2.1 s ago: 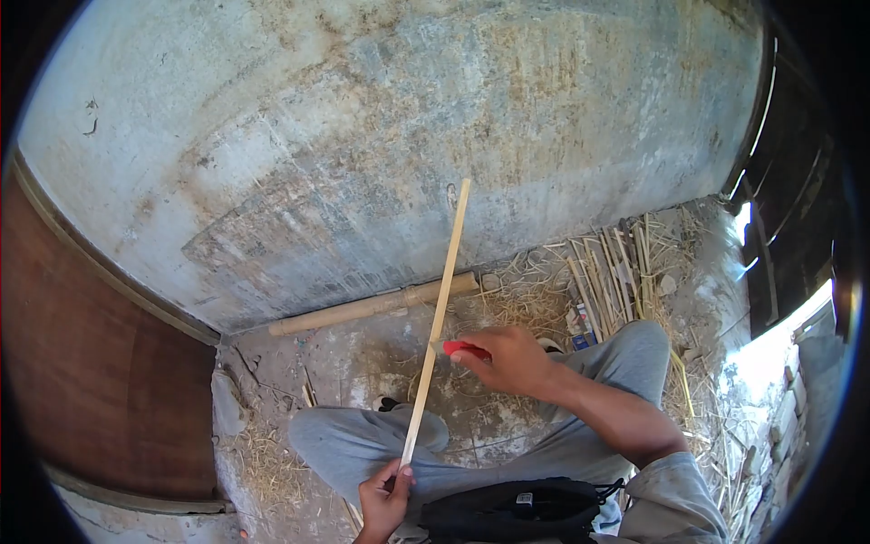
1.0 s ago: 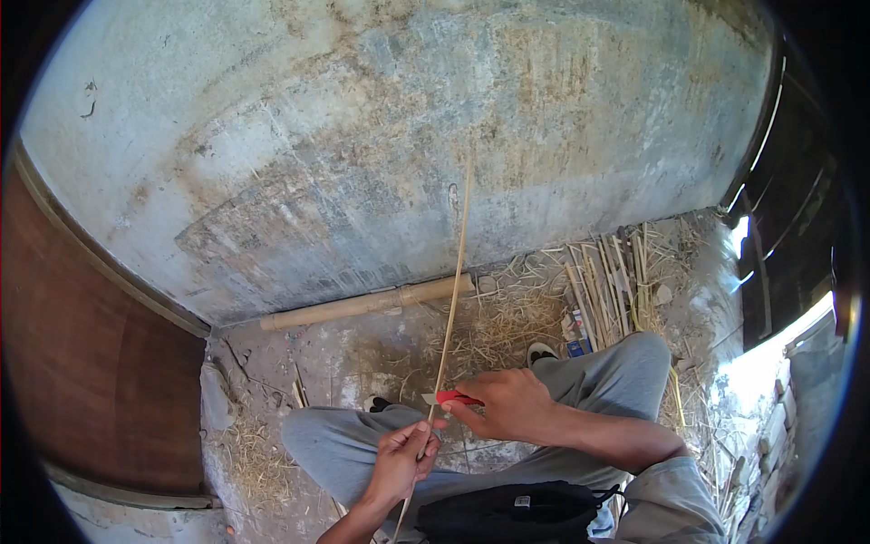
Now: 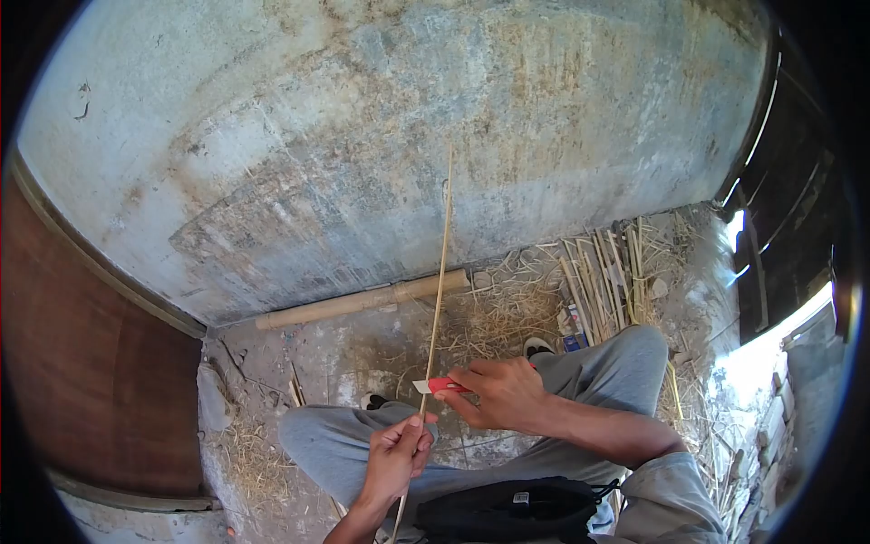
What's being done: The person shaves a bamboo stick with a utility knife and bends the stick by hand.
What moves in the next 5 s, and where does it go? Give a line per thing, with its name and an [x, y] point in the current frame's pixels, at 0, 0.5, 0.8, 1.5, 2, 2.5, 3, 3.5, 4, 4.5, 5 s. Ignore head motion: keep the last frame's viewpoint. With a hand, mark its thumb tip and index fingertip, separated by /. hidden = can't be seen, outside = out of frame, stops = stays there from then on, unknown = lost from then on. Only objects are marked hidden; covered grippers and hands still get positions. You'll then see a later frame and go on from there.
thin bamboo strip: [435, 333] [456, 343] [460, 337] [458, 358] [446, 351] [453, 356] [460, 387] [427, 401] [413, 353] [435, 337] [431, 334]
red utility knife: [443, 386] [477, 333] [488, 313] [501, 312] [471, 344] [490, 313] [524, 279] [548, 255] [500, 332] [453, 363] [447, 367]
left hand: [415, 415]/[436, 421] [429, 442]/[444, 445] [418, 464]/[432, 465] [399, 492]/[409, 494] [394, 481]/[399, 500] [391, 497]/[400, 503] [380, 528]/[374, 541] [355, 529]/outside [381, 484]/[396, 489] [415, 428]/[431, 429] [404, 430]/[425, 430]
right hand: [446, 399]/[456, 375] [476, 341]/[488, 332] [484, 323]/[496, 314] [491, 319]/[499, 308] [468, 355]/[478, 341] [488, 322]/[497, 311] [519, 283]/[525, 276] [551, 254]/[540, 273] [487, 304]/[472, 324] [452, 372]/[452, 359] [448, 378]/[449, 362]

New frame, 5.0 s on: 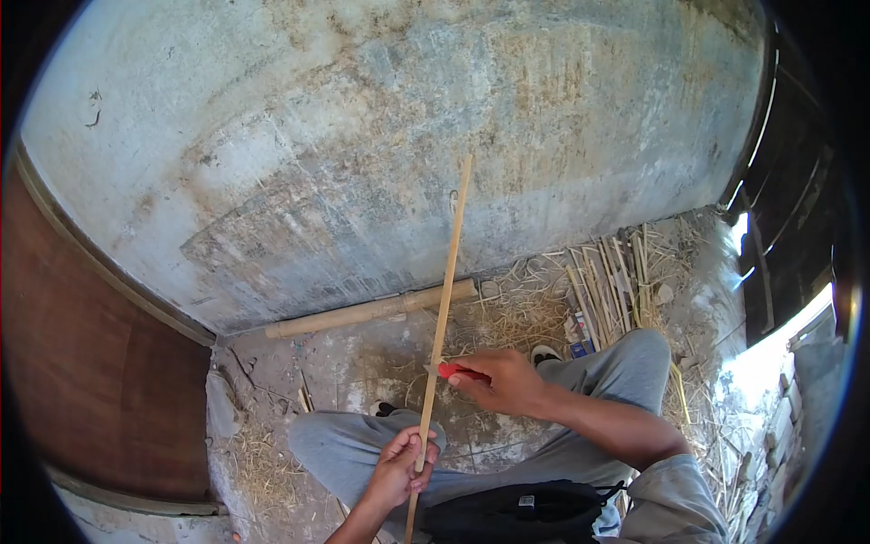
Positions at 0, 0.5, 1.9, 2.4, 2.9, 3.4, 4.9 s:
thin bamboo strip: [439, 340] [433, 347] [442, 346] [455, 364] [446, 378] [439, 391] [429, 354]
red utility knife: [455, 371] [443, 399] [456, 355] [489, 309] [489, 306] [489, 307] [518, 267]
left hand: [413, 434]/[434, 433] [416, 425]/[433, 427] [412, 442]/[429, 452] [406, 476]/[428, 485] [385, 498]/[406, 504] [372, 519]/[392, 527] [393, 453]/[411, 447]
right hand: [456, 381]/[457, 367] [444, 413]/[447, 394] [458, 366]/[465, 349] [487, 315]/[494, 309] [488, 312]/[494, 302] [485, 313]/[494, 305] [510, 270]/[519, 275]

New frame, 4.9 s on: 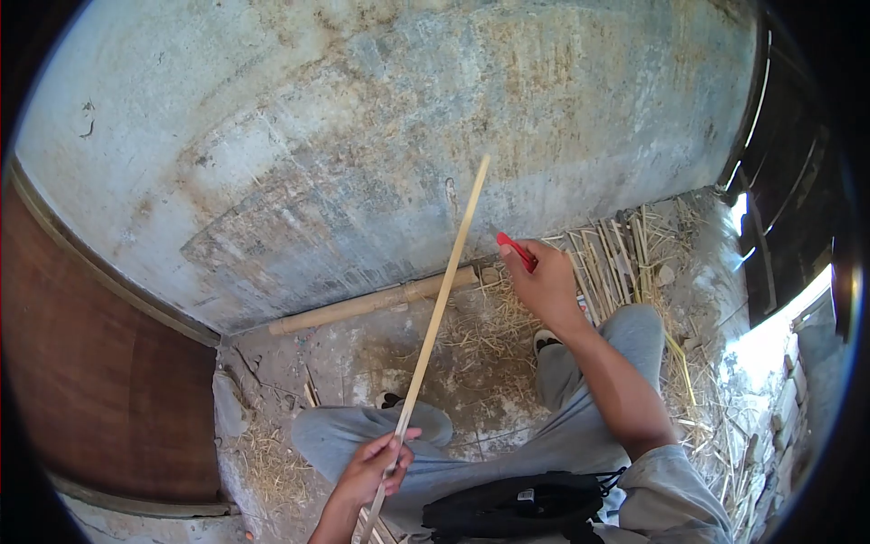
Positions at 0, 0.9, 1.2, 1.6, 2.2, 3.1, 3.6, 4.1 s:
thin bamboo strip: [430, 340] [464, 323] [450, 310] [439, 308] [452, 303] [460, 296] [461, 299] [454, 314]
red utility knife: [514, 249] [484, 292] [471, 320] [461, 335] [530, 324] [519, 408] [517, 415] [488, 300]
left hand: [397, 441]/[415, 434] [451, 359]/[466, 360] [439, 353]/[457, 359] [427, 347]/[447, 357] [435, 351]/[450, 364] stops
right hand: [506, 253]/[515, 258] [479, 294]/[487, 291] [467, 327]/[479, 321] [459, 345]/[465, 333] [527, 288]/[526, 300] [599, 527]/[517, 443] [584, 525]/[514, 450] [488, 311]/[493, 295]

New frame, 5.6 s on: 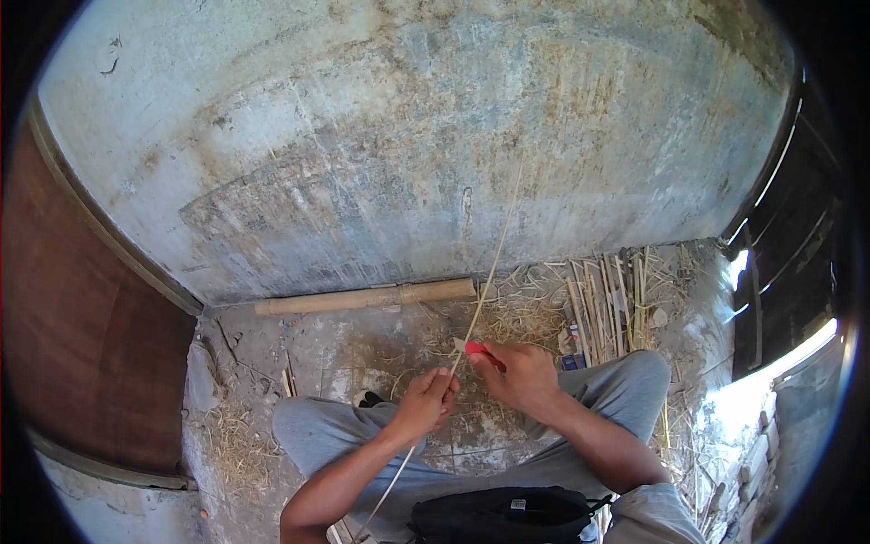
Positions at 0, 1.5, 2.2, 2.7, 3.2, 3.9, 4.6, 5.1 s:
thin bamboo strip: [468, 337] [469, 340] [466, 346] [461, 371] [419, 393] [448, 351] [487, 346] [482, 351]
red utility knife: [480, 352] [492, 332] [502, 318] [524, 305] [562, 276] [457, 393] [499, 354] [497, 350]
left hand: [446, 369]/[454, 388] [440, 374]/[447, 396] [412, 440]/[414, 459] [376, 499]/[378, 509] [338, 520]/[345, 537] [414, 409]/[438, 428] [424, 413]/[412, 387] [279, 520]/[233, 464]
right hand: [477, 361]/[486, 349] [488, 340]/[497, 334] [499, 325]/[508, 319] [520, 309]/[526, 303] [559, 279]/[567, 284] [455, 406]/[461, 393] [477, 357]/[475, 373] [472, 355]/[468, 366]

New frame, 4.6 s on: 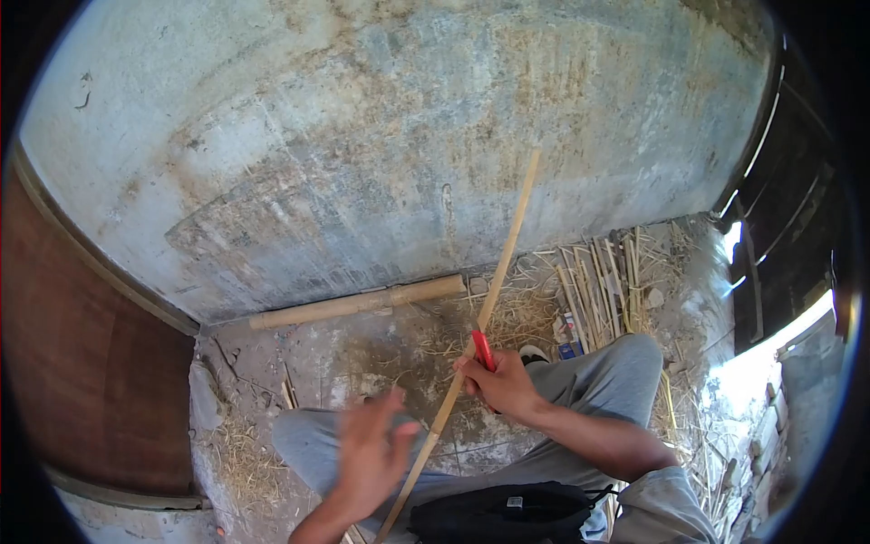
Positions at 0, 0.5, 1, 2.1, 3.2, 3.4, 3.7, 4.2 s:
thin bamboo strip: [472, 347] [467, 352] [468, 349] [466, 354] [465, 345] [449, 343] [439, 349] [441, 349]
red utility knife: [484, 354] [483, 349] [483, 349] [484, 350] [484, 337] [471, 351] [453, 368] [455, 364]
left hand: [408, 421]/[395, 395] [244, 534]/[192, 486] [245, 538]/[191, 493] outside/[171, 511] [455, 398]/[457, 399] [433, 391]/[445, 403] [420, 388]/[441, 405] [420, 387]/[438, 408]
right hand: [461, 359]/[462, 374] [457, 357]/[455, 368] [460, 359]/[458, 370] [461, 360]/[457, 367] [462, 347]/[465, 360] [460, 356]/[463, 356] [451, 377]/[454, 360] [454, 374]/[459, 359]

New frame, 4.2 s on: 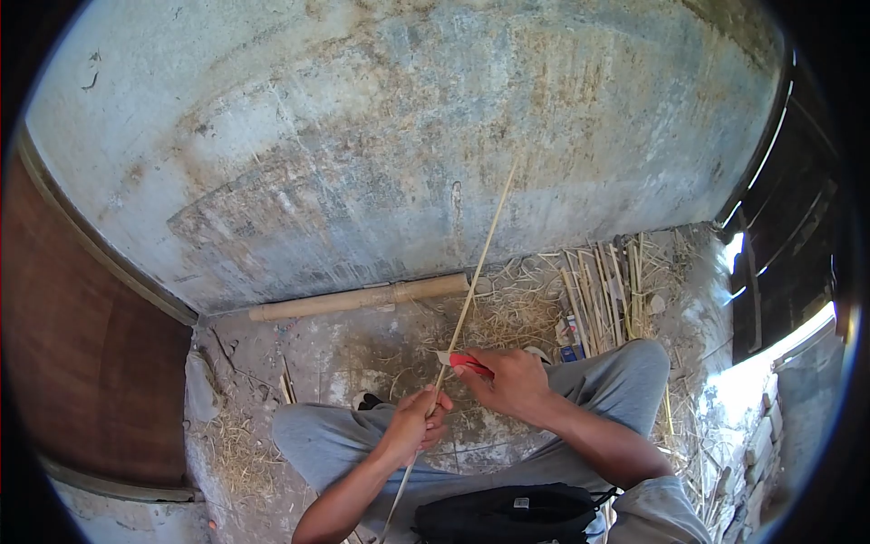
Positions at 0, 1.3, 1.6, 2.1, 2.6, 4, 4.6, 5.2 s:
thin bamboo strip: [451, 347] [461, 365] [450, 383] [430, 419] [408, 391] [453, 383] [470, 366] [463, 380]
red utility knife: [466, 362] [510, 312] [511, 310] [521, 295] [502, 317] [469, 387] [515, 308] [527, 304]
left hand: [430, 384]/[447, 407] [392, 469]/[410, 491] [375, 499]/[395, 519] [349, 530]/outside [365, 488]/[392, 508] [440, 405]/[458, 419] [440, 421]/[455, 434] [397, 488]/[411, 495]
right hand: [465, 372]/[470, 357] [506, 318]/[509, 308] [506, 316]/[513, 312] [517, 299]/[524, 298] [498, 322]/[502, 315] [474, 399]/[480, 383] [513, 316]/[517, 307] [526, 308]/[529, 307]

